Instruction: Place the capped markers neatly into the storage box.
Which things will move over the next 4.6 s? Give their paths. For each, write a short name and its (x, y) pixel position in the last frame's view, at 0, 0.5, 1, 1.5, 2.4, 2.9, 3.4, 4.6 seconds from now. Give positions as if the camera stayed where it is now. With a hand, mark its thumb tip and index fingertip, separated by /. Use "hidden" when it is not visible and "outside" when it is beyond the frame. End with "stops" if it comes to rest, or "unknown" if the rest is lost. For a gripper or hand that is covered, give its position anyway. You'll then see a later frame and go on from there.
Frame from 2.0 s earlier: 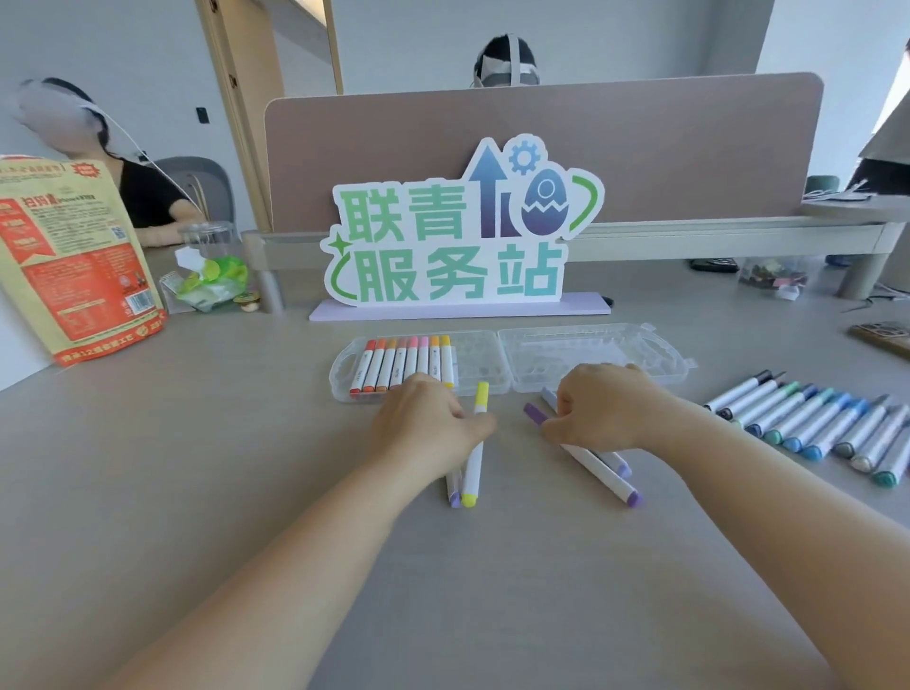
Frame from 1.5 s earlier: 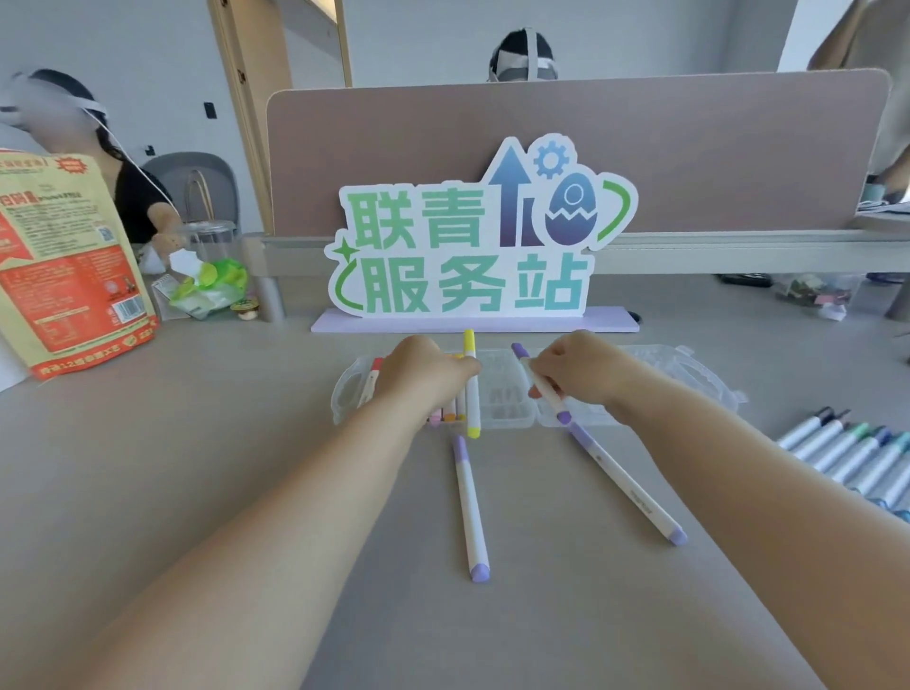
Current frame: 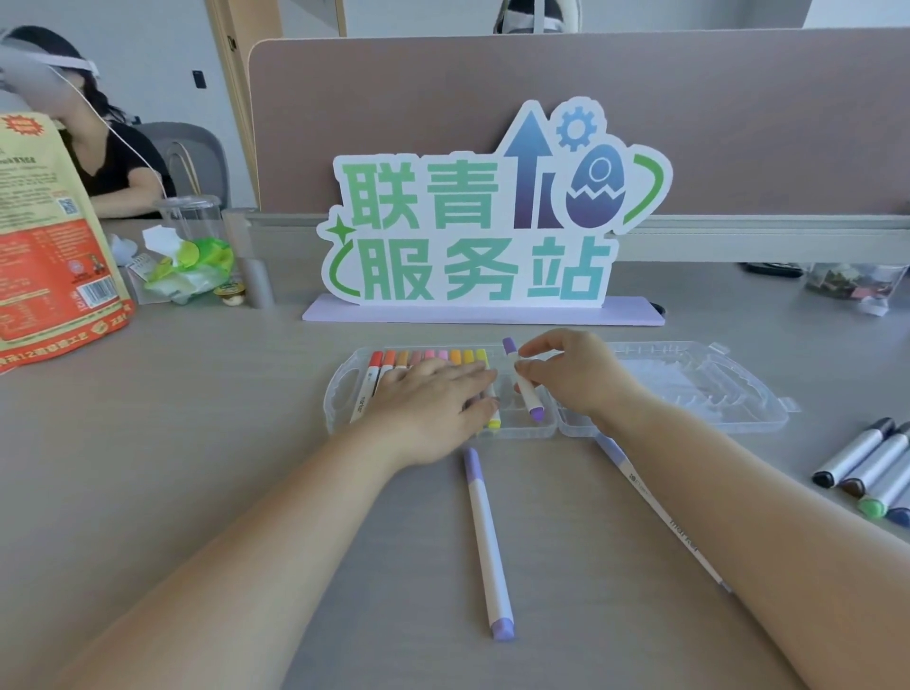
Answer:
purple-capped marker: (525, 381) (509, 378) (502, 388) stops
light purple-capped marker: (486, 541) (486, 541) (486, 541) (486, 541) (481, 523) (490, 443) (497, 388) (517, 391)
pale lavender-capped marker: (660, 509) (660, 509) (660, 509) (660, 509) (642, 482) (592, 426) (573, 381) (535, 371)
left hand: (496, 392)/(500, 363) (466, 379)/(484, 353) (466, 383)/(482, 364) (478, 383)/(494, 362) (502, 507)/(447, 533) (494, 466)/(476, 483) (519, 364)/(500, 369) (528, 396)/(527, 365)
right hand: (516, 355)/(517, 352) (501, 352)/(499, 351) (502, 355)/(496, 354) (492, 369)/(489, 370) (628, 502)/(662, 496) (616, 444)/(613, 444) (556, 356)/(572, 360) (537, 356)/(533, 356)

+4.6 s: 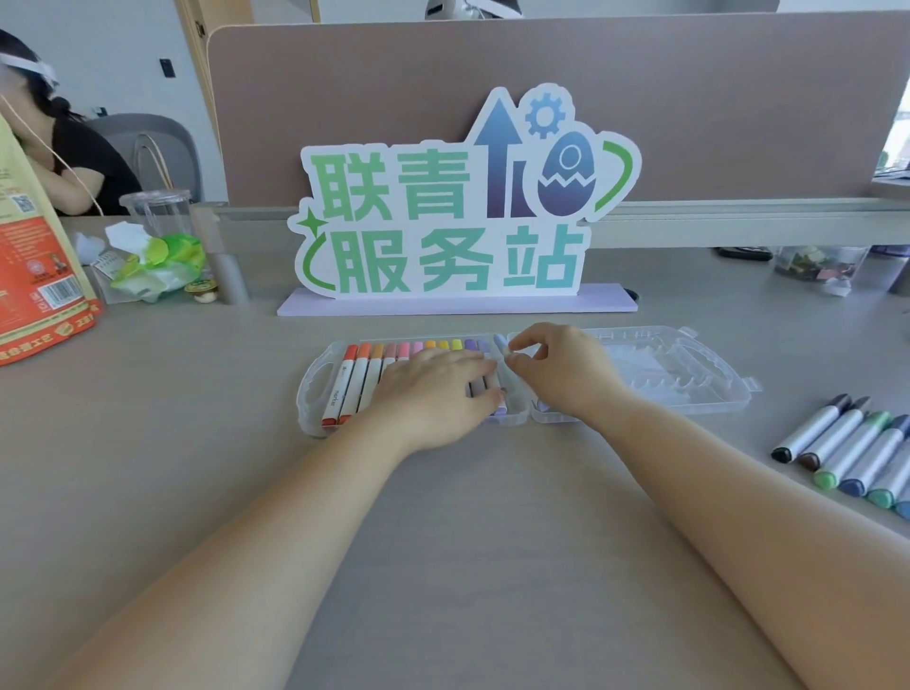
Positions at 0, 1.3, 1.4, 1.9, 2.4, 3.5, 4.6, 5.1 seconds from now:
black-capped marker: (810, 428) (810, 428) (810, 428) (810, 428) (810, 428) (745, 431) (600, 464) (544, 401)
dark brown-capped marker: (832, 437) (832, 437) (832, 437) (832, 437) (832, 437) (832, 437) (832, 437) (610, 486)
left hand: (501, 384)/(501, 354) (478, 385)/(472, 348) (477, 384)/(473, 350) (494, 376)/(483, 333) (853, 470)/(826, 407) (776, 462)/(748, 439) (617, 488)/(595, 495) (563, 418)/(538, 416)
right hand: (510, 345)/(507, 346) (486, 381)/(490, 349) (485, 382)/(489, 349) (538, 369)/(541, 353) outside (862, 392)/(824, 383) (677, 450)/(671, 452) (624, 453)/(597, 445)

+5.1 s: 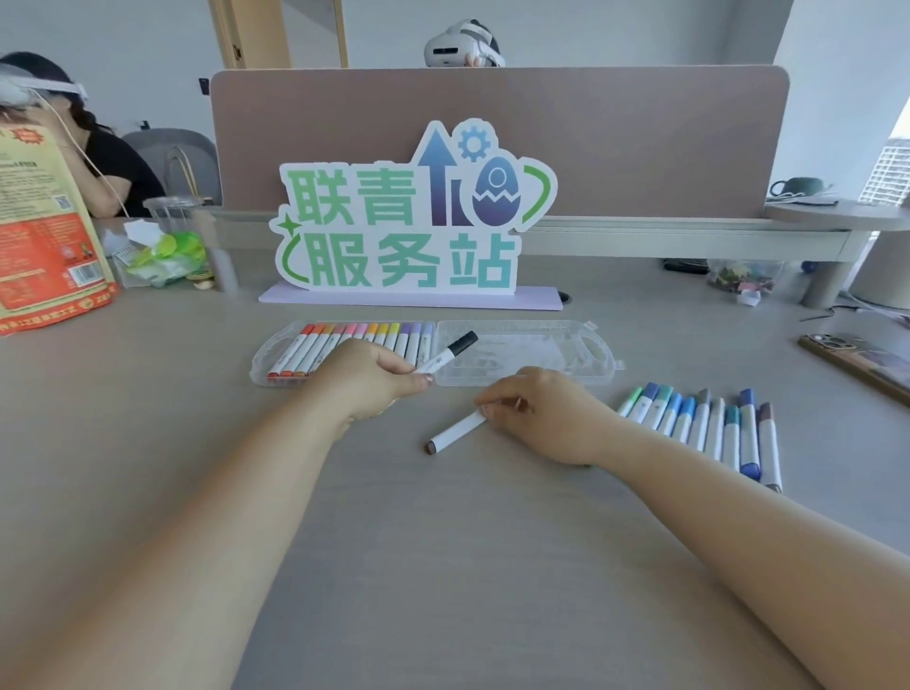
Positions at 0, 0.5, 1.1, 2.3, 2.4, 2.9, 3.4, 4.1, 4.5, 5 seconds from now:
black-capped marker: (434, 364) (440, 379) (432, 352) (445, 351) stops
dark brown-capped marker: (466, 425) (529, 429) (531, 377) (489, 348) (487, 348) (458, 348) stops
light brown-capped marker: (769, 447) (769, 447) (769, 447) (769, 447) (769, 447) (769, 447) (769, 447) (767, 449) (765, 451) (805, 472)
left hand: (437, 373)/(425, 374) (452, 379)/(443, 376) (438, 353)/(434, 352) (448, 354)/(450, 337) (448, 354)/(450, 337) (436, 349)/(450, 336) (435, 347)/(451, 338) (488, 337)/(493, 326) (647, 413)/(644, 396) (643, 415)/(640, 409)
right hand: (484, 403)/(473, 400) (497, 423)/(505, 399) (512, 354)/(520, 374) (478, 326)/(489, 334) (478, 327)/(489, 334) (453, 329)/(462, 337) (450, 345)/(458, 352) (600, 350)/(592, 353) (759, 424)/(784, 427) (786, 437)/(802, 428)

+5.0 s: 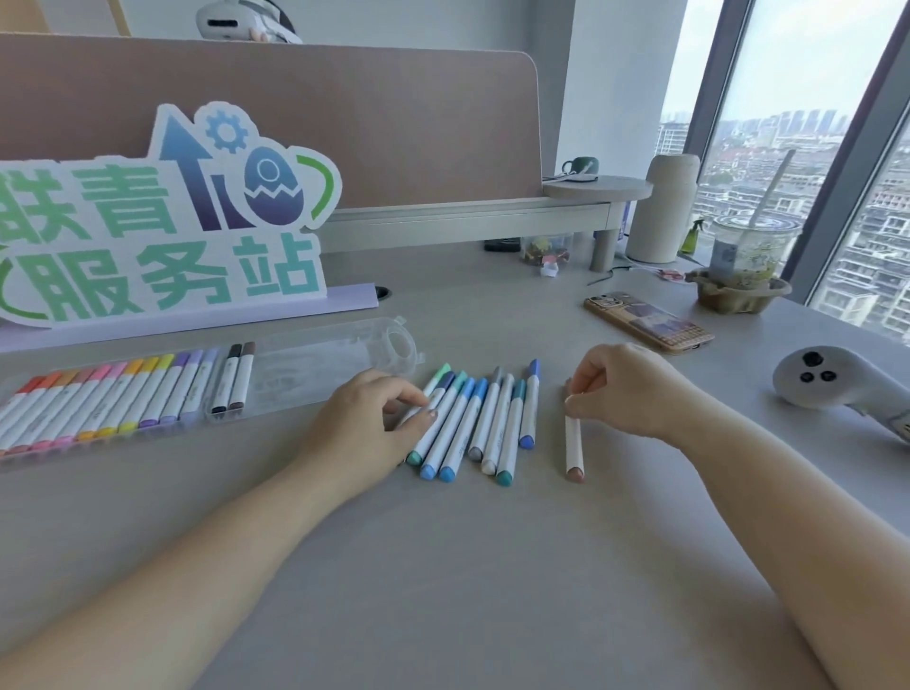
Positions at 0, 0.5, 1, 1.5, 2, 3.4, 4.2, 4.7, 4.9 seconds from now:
light brown-capped marker: (573, 431) (584, 438) (576, 404) (580, 399) (589, 393) (245, 367) (236, 372) (248, 369) (248, 369)
royal blue-capped marker: (529, 405) (529, 405) (529, 405) (529, 405) (536, 401) (187, 355) (196, 357) (237, 363) (264, 362)
left hand: (433, 410)/(431, 404) (438, 418)/(436, 406) (409, 409)/(411, 396) (462, 433)/(467, 408) (552, 410)/(528, 409) (190, 364)/(184, 396) (197, 371)/(188, 403) (228, 367)/(211, 407) (267, 363)/(248, 391)
right hand: (559, 401)/(571, 390) (553, 406)/(583, 415) (556, 371)/(575, 393) (559, 368)/(572, 391) (570, 363)/(582, 387) (245, 349)/(262, 346) (251, 373)/(270, 389) (306, 337)/(313, 343) (324, 352)/(328, 356)

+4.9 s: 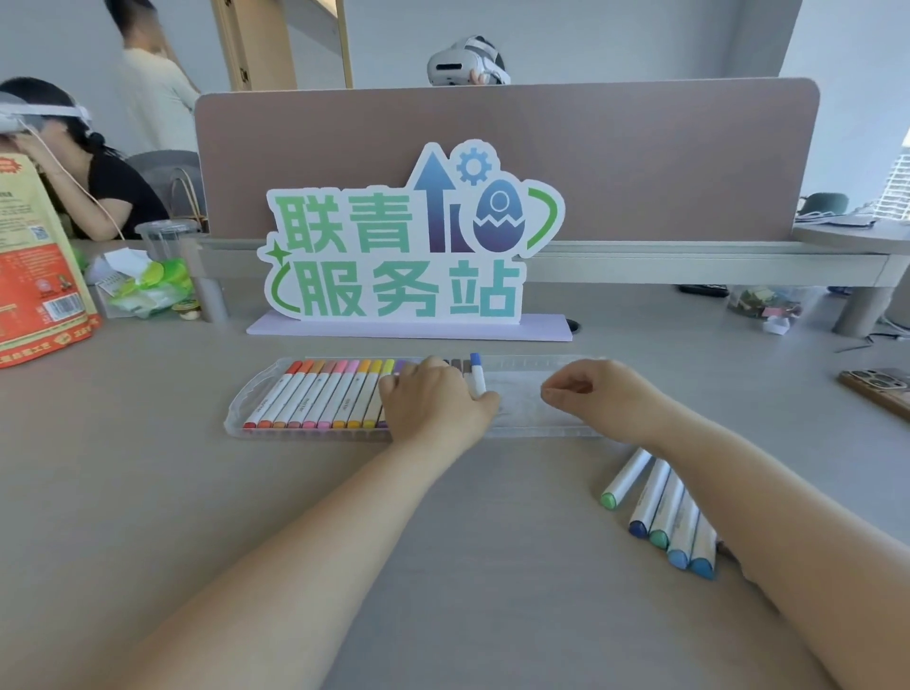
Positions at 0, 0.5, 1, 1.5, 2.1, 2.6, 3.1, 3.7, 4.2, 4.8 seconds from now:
navy-capped marker: (651, 497) (651, 497) (651, 497) (651, 497) (651, 497) (651, 497) (651, 497) (651, 497) (678, 491) (664, 489)
bright blue-capped marker: (705, 541) (705, 541) (705, 541) (705, 541) (705, 541) (705, 541) (705, 541) (705, 541) (741, 521) (772, 539)
dark teal-capped marker: (780, 531) (780, 531) (780, 531) (780, 531) (780, 531) (776, 532) (768, 530) (763, 528) (804, 496) (804, 496)
left hand: (485, 387)/(462, 410) (479, 383)/(481, 366) (477, 374)/(478, 389) (479, 379)/(487, 376) (489, 390)/(481, 418) (701, 503)/(691, 479) (690, 495)/(674, 483) (670, 502)/(648, 520) (689, 502)/(661, 504) (654, 485)/(624, 481)
right hand: (541, 386)/(540, 390) (536, 390)/(534, 393) (535, 392)/(534, 394) (533, 396)/(534, 396) (592, 369)/(581, 369) (766, 475)/(776, 477) (772, 477)/(784, 476) (757, 488)/(772, 475) (721, 478)/(732, 481) (727, 498)/(766, 507)

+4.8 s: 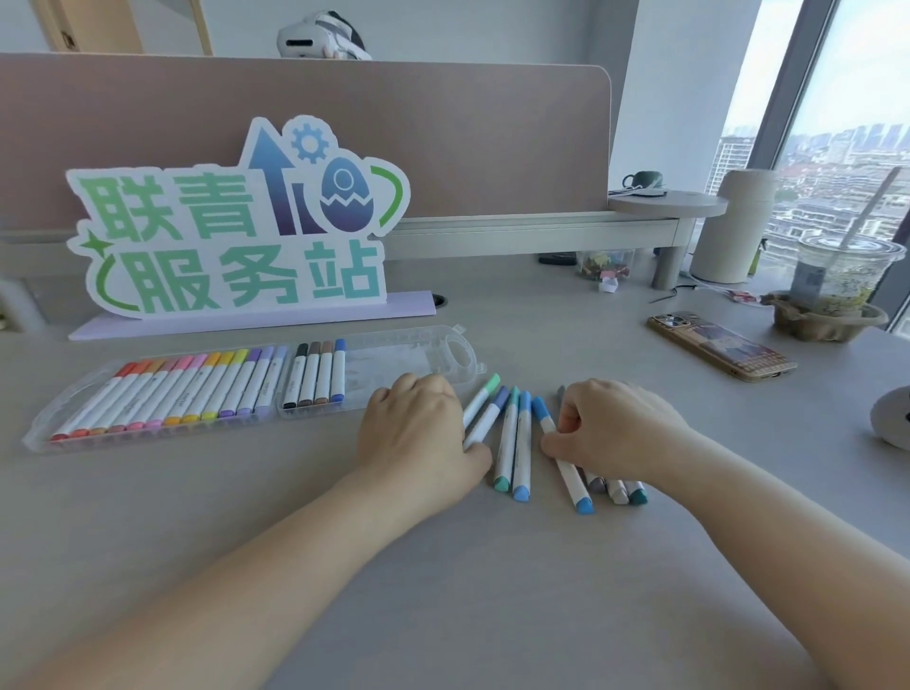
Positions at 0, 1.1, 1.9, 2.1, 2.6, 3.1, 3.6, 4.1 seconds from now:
navy-capped marker: (481, 428) (341, 366) stops
bright blue-capped marker: (562, 454) (398, 354) (382, 361) (379, 357) (364, 366) (363, 366) (361, 352) (361, 352)
dark teal-capped marker: (634, 491) (634, 491) (634, 491) (634, 491) (634, 491) (634, 491) (634, 491) (647, 453)
left hand: (479, 428)/(458, 429) (341, 357)/(332, 382) (351, 361)/(363, 345) (351, 365)/(366, 354) (346, 364)/(357, 350) (342, 365)/(360, 357) (429, 390)/(437, 383) (524, 430)/(505, 436)
right hand: (540, 429)/(571, 432) (388, 341)/(394, 344) (370, 344)/(380, 348) (369, 340)/(379, 341) (364, 347)/(361, 347) (356, 365)/(377, 379) (535, 352)/(525, 355) (595, 416)/(615, 419)

